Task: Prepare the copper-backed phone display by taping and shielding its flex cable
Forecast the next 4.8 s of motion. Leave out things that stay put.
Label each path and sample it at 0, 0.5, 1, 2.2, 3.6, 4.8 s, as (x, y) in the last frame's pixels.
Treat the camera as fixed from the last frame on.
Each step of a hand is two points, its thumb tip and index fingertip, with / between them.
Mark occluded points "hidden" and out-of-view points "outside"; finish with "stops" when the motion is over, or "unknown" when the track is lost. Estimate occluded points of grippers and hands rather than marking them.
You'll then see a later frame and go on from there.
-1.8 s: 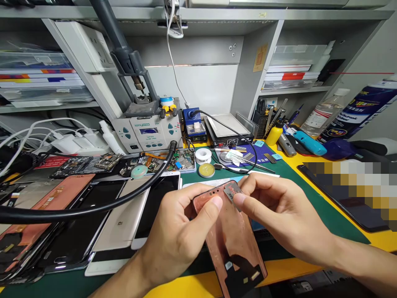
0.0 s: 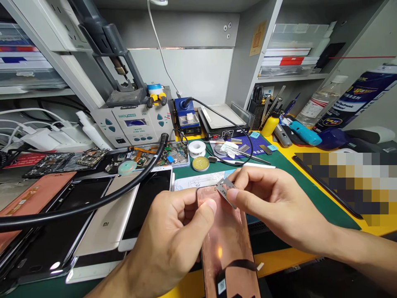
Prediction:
copper-backed phone display with flex cable: (227, 247) (227, 246) (226, 247) (227, 247) (208, 172) (190, 159)
metal razor blade: (227, 190) (225, 192) (227, 192) (228, 193) (251, 132) (232, 166)
left hand: (216, 202)/(226, 209) (218, 203)/(227, 217) (217, 201)/(228, 207) (218, 201)/(218, 227) (196, 183)/(201, 172) (196, 152)/(215, 148)
right hand: (225, 189)/(244, 206) (224, 190)/(242, 208) (226, 192)/(245, 207) (227, 191)/(245, 208) (253, 139)/(249, 146) (240, 171)/(243, 176)

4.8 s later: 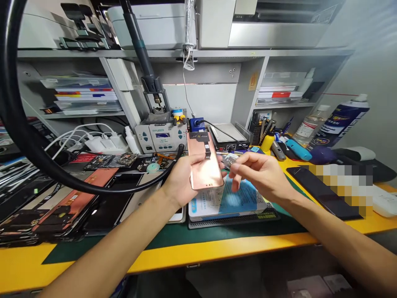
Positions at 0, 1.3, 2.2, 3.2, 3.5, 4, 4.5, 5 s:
metal razor blade: (229, 164) (220, 179) (220, 178) (222, 180) stops
left hand: (207, 156)/(220, 154) (194, 146)/(213, 146) (196, 145)/(210, 149) (199, 147)/(208, 150) (200, 147)/(209, 150) (200, 147)/(209, 151) (201, 148)/(210, 152) (201, 149)/(212, 152)
right hand: (233, 166)/(236, 171) (219, 184)/(226, 188) (219, 183)/(225, 187) (218, 186)/(230, 193) stops

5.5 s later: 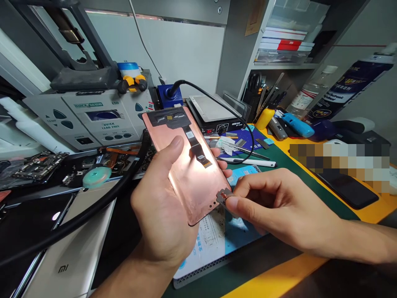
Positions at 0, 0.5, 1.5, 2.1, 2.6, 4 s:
metal razor blade: (225, 198) (225, 197) (225, 199) (234, 194) (228, 196) (222, 198)
left hand: (181, 137)/(209, 143) (178, 135)/(207, 141) (181, 137)/(211, 147) (186, 136)/(215, 146) (189, 139)/(219, 141) (194, 141)/(221, 140)
right hand: (222, 214)/(245, 221) (223, 213)/(248, 222) (221, 215)/(248, 222) (232, 204)/(237, 209) (235, 196)/(227, 204) (233, 198)/(224, 194)

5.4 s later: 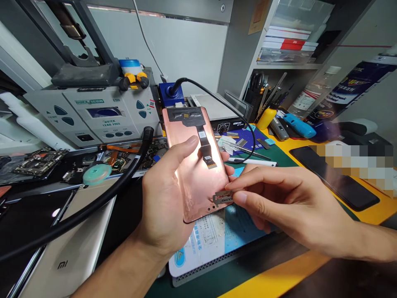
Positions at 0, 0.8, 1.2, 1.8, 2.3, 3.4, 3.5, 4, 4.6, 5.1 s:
copper-backed phone display with flex cable: (195, 164) (195, 164) (195, 164) (195, 164) (195, 164) (196, 163) (198, 164) (235, 155) (264, 180) (258, 164)
metal razor blade: (223, 198) (223, 198) (223, 199) (223, 199) (223, 199) (238, 182) (247, 169) (278, 128) (306, 126) (260, 128)
left hand: (198, 139)/(222, 139) (197, 137)/(216, 145) (199, 138)/(219, 144) (198, 139)/(221, 145) (196, 136)/(219, 145) (200, 143)/(226, 147) (202, 147)/(227, 152) (245, 139)/(238, 138) (286, 161)/(264, 158) (262, 127)/(253, 157)
right hand: (234, 198)/(226, 194) (235, 199)/(226, 196) (235, 199)/(226, 197) (235, 199)/(225, 197) (235, 200)/(226, 198) (246, 183)/(243, 179) (257, 170)/(255, 164) (291, 129)/(285, 131) (321, 140)/(299, 135) (266, 140)/(266, 131)

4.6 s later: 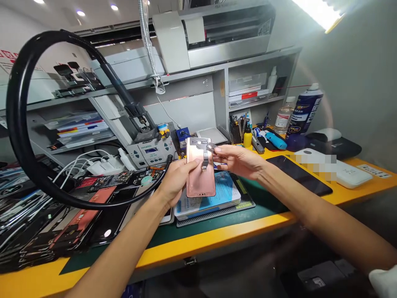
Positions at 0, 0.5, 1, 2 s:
copper-backed phone display with flex cable: (200, 168) (211, 166) (220, 162) (222, 161)
left hand: (204, 160)/(207, 161) (205, 149)/(209, 163) (192, 221)/(195, 200) (191, 214)/(193, 204)
right hand: (215, 152)/(213, 151) (215, 154)/(214, 150) (220, 151)/(218, 146) (222, 149)/(218, 145)

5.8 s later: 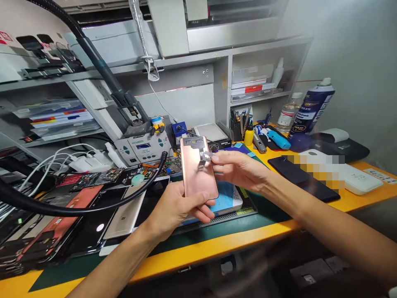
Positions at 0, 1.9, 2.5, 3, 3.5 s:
copper-backed phone display with flex cable: (198, 171) (176, 170) stops
metal razor blade: (206, 156) (189, 181) (190, 181) (191, 176) (190, 177)
left hand: (214, 195)/(214, 202) (192, 176)/(198, 177) (195, 180)/(200, 184) (200, 191)/(210, 187) (198, 189)/(195, 193)
right hand: (212, 160)/(211, 162) (194, 183)/(191, 186) (194, 183)/(192, 184) (196, 180)/(198, 183) (196, 179)/(194, 176)

